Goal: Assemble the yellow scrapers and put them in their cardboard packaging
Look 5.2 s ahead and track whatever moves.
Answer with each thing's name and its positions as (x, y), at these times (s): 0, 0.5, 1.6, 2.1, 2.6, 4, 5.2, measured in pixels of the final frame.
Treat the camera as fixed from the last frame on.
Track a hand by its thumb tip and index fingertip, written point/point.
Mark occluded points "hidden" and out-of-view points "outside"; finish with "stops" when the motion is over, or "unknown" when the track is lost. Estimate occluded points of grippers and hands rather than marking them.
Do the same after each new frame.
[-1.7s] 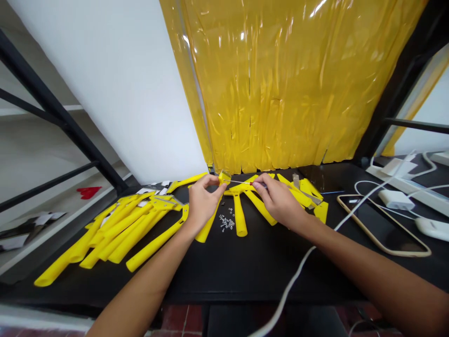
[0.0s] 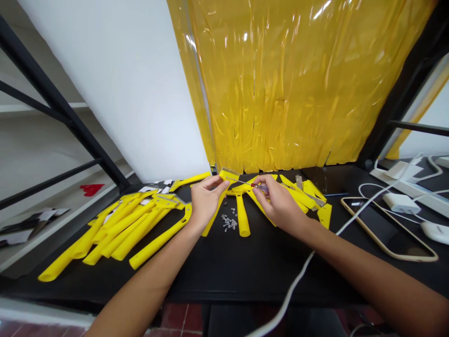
small thin screwdriver: (253, 184) (253, 184) (247, 187) (259, 168) hidden (265, 173) (250, 184)
yellow scraper with blade: (217, 202) (219, 199) (219, 189) (170, 188) (150, 210) (149, 223) (149, 223)
yellow scraper handle: hidden hidden hidden (203, 196) (203, 196) (217, 191) (224, 215)
metal scraper blade: hidden hidden hidden hidden hidden (263, 177) (252, 196)
left hand: (230, 181)/(230, 182) (230, 182)/(229, 186) (227, 182)/(229, 179) (184, 168)/(180, 163) (166, 193)/(158, 191) (225, 188)/(227, 186) (244, 202)/(241, 203)
right hand: (254, 191)/(254, 184) (256, 190)/(256, 188) (252, 187)/(255, 200) (263, 180)/(261, 183) (311, 198)/(316, 194) (264, 182)/(262, 184) (249, 199)/(254, 194)

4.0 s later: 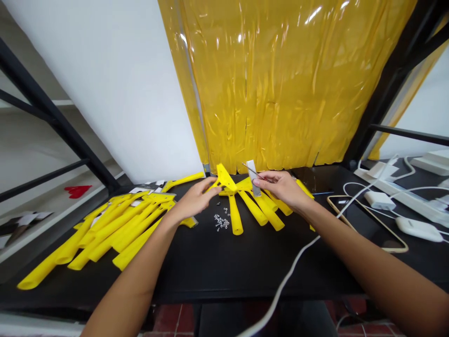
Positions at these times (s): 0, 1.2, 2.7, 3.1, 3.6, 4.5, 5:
small thin screwdriver: (255, 173) (241, 184) (236, 247) (232, 234) (257, 210) (293, 175) (245, 186)
yellow scraper handle: (209, 192) (215, 215) (197, 209) (199, 213) (196, 212) (202, 214) (211, 222)
metal scraper blade: (253, 177) (243, 196) (215, 184) (221, 189) (217, 187) (225, 190) (236, 199)
yellow triangular clamp plate: hidden hidden hidden hidden (290, 188) (298, 186) (239, 199)
left hand: (217, 189)/(219, 187) (235, 202)/(233, 203) (219, 184)/(211, 200) (226, 192)/(216, 204) (220, 189)/(212, 200) (229, 192)/(220, 205) (238, 203)/(230, 217)
right hand: (254, 183)/(253, 184) (240, 199)/(245, 193) (227, 230)/(234, 230) (233, 216)/(238, 218) (267, 180)/(271, 185) (290, 181)/(296, 183) (240, 198)/(242, 197)

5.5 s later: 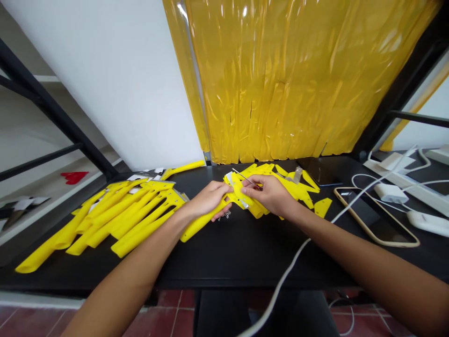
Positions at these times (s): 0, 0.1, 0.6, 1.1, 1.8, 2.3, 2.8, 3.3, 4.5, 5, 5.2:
small thin screwdriver: (244, 178) (243, 178) (247, 177) (226, 220) (223, 215) (222, 214) (241, 180) (245, 180) (258, 168) (243, 181) (217, 228)
yellow scraper handle: (212, 211) (210, 210) (208, 209) (197, 200) (198, 201) (198, 201) (207, 208) (211, 215) (219, 202) (210, 192) (195, 186)
metal scraper blade: (236, 188) (236, 187) (239, 187) (218, 171) (221, 174) (221, 174) (232, 174) hidden (250, 188) (231, 172) (226, 169)
yellow triangular clamp plate: (239, 189) (238, 188) (235, 188) (215, 175) (218, 178) (218, 176) (228, 179) (235, 186) (244, 193) (227, 177) (210, 168)
left hand: (234, 189)/(229, 203) (236, 191)/(230, 206) (237, 192)/(229, 200) (221, 178)/(213, 188) (223, 181)/(216, 189) (223, 180)/(217, 188) (239, 188)/(230, 196) (245, 196)/(235, 206) (235, 198)/(245, 179) (219, 182)/(226, 170) (210, 173)/(212, 168)
right hand: (242, 189)/(244, 190) (241, 190)/(243, 190) (239, 188)/(241, 191) (231, 215)/(234, 215) (232, 213)/(230, 214) (230, 215)/(229, 216) (236, 185)/(233, 186) (237, 185)/(234, 184) (240, 179)/(247, 184) (235, 188)/(231, 189) (222, 219)/(219, 218)

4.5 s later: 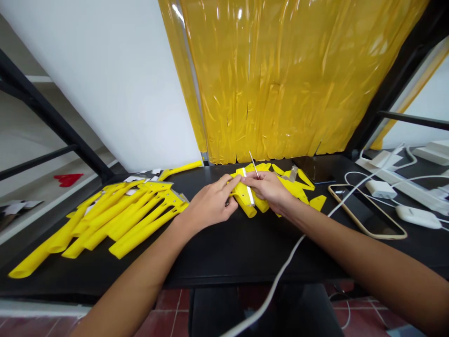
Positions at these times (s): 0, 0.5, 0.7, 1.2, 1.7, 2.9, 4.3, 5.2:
small thin screwdriver: (255, 167) (240, 180) (216, 226) (214, 227) (226, 191) (241, 169) (233, 177) (234, 173)
yellow scraper handle: (217, 201) (208, 192) (193, 186) (192, 188) (196, 194) (207, 203) (199, 193) (200, 192)
metal scraper blade: (248, 186) (229, 172) (223, 168) (209, 160) (210, 158) (222, 165) (213, 161) (211, 160)
yellow triangular clamp plate: (241, 191) (225, 175) (208, 167) (207, 166) (209, 166) (220, 173) (211, 168) (210, 166)
left hand: (232, 197)/(242, 178) (217, 182)/(224, 169) (208, 172)/(210, 168) (212, 173)/(201, 183) (219, 174)/(217, 180) (234, 181)/(230, 188) (219, 174)/(210, 186) (216, 172)/(212, 182)
right hand: (238, 178)/(245, 183) (233, 186)/(229, 188) (220, 217)/(218, 216) (223, 218)/(222, 221) (230, 189)/(222, 190) (237, 177)/(233, 177) (244, 181)/(234, 178) (243, 177)/(241, 186)

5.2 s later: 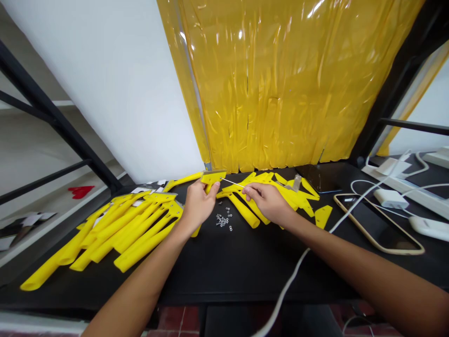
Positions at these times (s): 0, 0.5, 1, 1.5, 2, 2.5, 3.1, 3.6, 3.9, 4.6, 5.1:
small thin screwdriver: (236, 184) (239, 183) (239, 183) (241, 186) (240, 188) (239, 189) (240, 187) (242, 186) (240, 187) (256, 180) (227, 224)
yellow scraper handle: (203, 203) (206, 203) (209, 208) (208, 210) (207, 209) (207, 210) (207, 210) (206, 210) (207, 209) (209, 212) (201, 202)
metal scraper blade: (214, 172) (215, 171) (217, 172) (217, 173) (216, 174) (218, 174) (218, 174) (218, 173) (219, 174) (226, 177) (209, 169)
yellow triangular clamp plate: (213, 178) (215, 178) (216, 178) (216, 180) (215, 180) (217, 180) (218, 180) (217, 180) (218, 180) (224, 183) (208, 176)
left hand: (219, 183)/(215, 194) (220, 183)/(218, 198) (223, 184)/(220, 197) (222, 185)/(219, 195) (223, 185)/(218, 196) (224, 186)/(219, 196) (224, 187)/(220, 194) (224, 187)/(220, 196) (226, 187)/(221, 197) (222, 186)/(229, 198) (210, 184)/(209, 182)
right hand: (245, 189)/(244, 197) (249, 185)/(249, 195) (249, 186)/(249, 189) (247, 189)/(250, 193) (247, 186)/(249, 197) (246, 187)/(247, 201) (245, 191)/(247, 196) (249, 191)/(251, 191) (247, 187)/(253, 199) (245, 182)/(259, 197) (234, 222)/(231, 225)

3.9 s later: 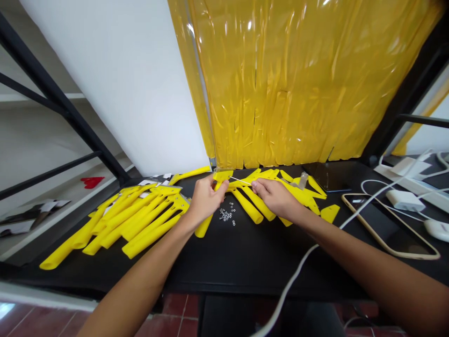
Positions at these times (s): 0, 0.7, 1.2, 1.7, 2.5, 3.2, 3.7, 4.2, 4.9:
small thin screwdriver: (245, 183) (261, 177) (230, 219) (224, 220) (243, 184) (239, 187) (241, 186) (242, 178) (237, 195)
yellow scraper handle: (211, 203) (213, 207) (205, 196) (201, 194) (217, 191) (219, 207) (217, 204) (216, 205) (205, 189)
metal scraper blade: (224, 169) (231, 172) (214, 165) (214, 165) (238, 164) (239, 172) (240, 175) (239, 175) (232, 172)
yellow triangular clamp plate: (223, 175) (229, 179) (213, 171) (212, 171) (234, 170) (236, 179) (237, 181) (237, 183) (220, 170)
left hand: (230, 183)/(225, 192) (226, 181)/(234, 194) (214, 179)/(214, 177) (213, 179)/(218, 172) (229, 185)/(235, 170) (241, 191)/(242, 185) (237, 193)/(240, 191) (238, 196)/(240, 194) (218, 181)/(221, 180)
right hand: (252, 184)/(258, 195) (250, 178)/(264, 193) (237, 217)/(234, 220) (228, 214)/(229, 216) (245, 182)/(240, 182) (245, 184)/(238, 185) (241, 186)/(240, 187) (238, 185)/(241, 184) (235, 195)/(236, 203)

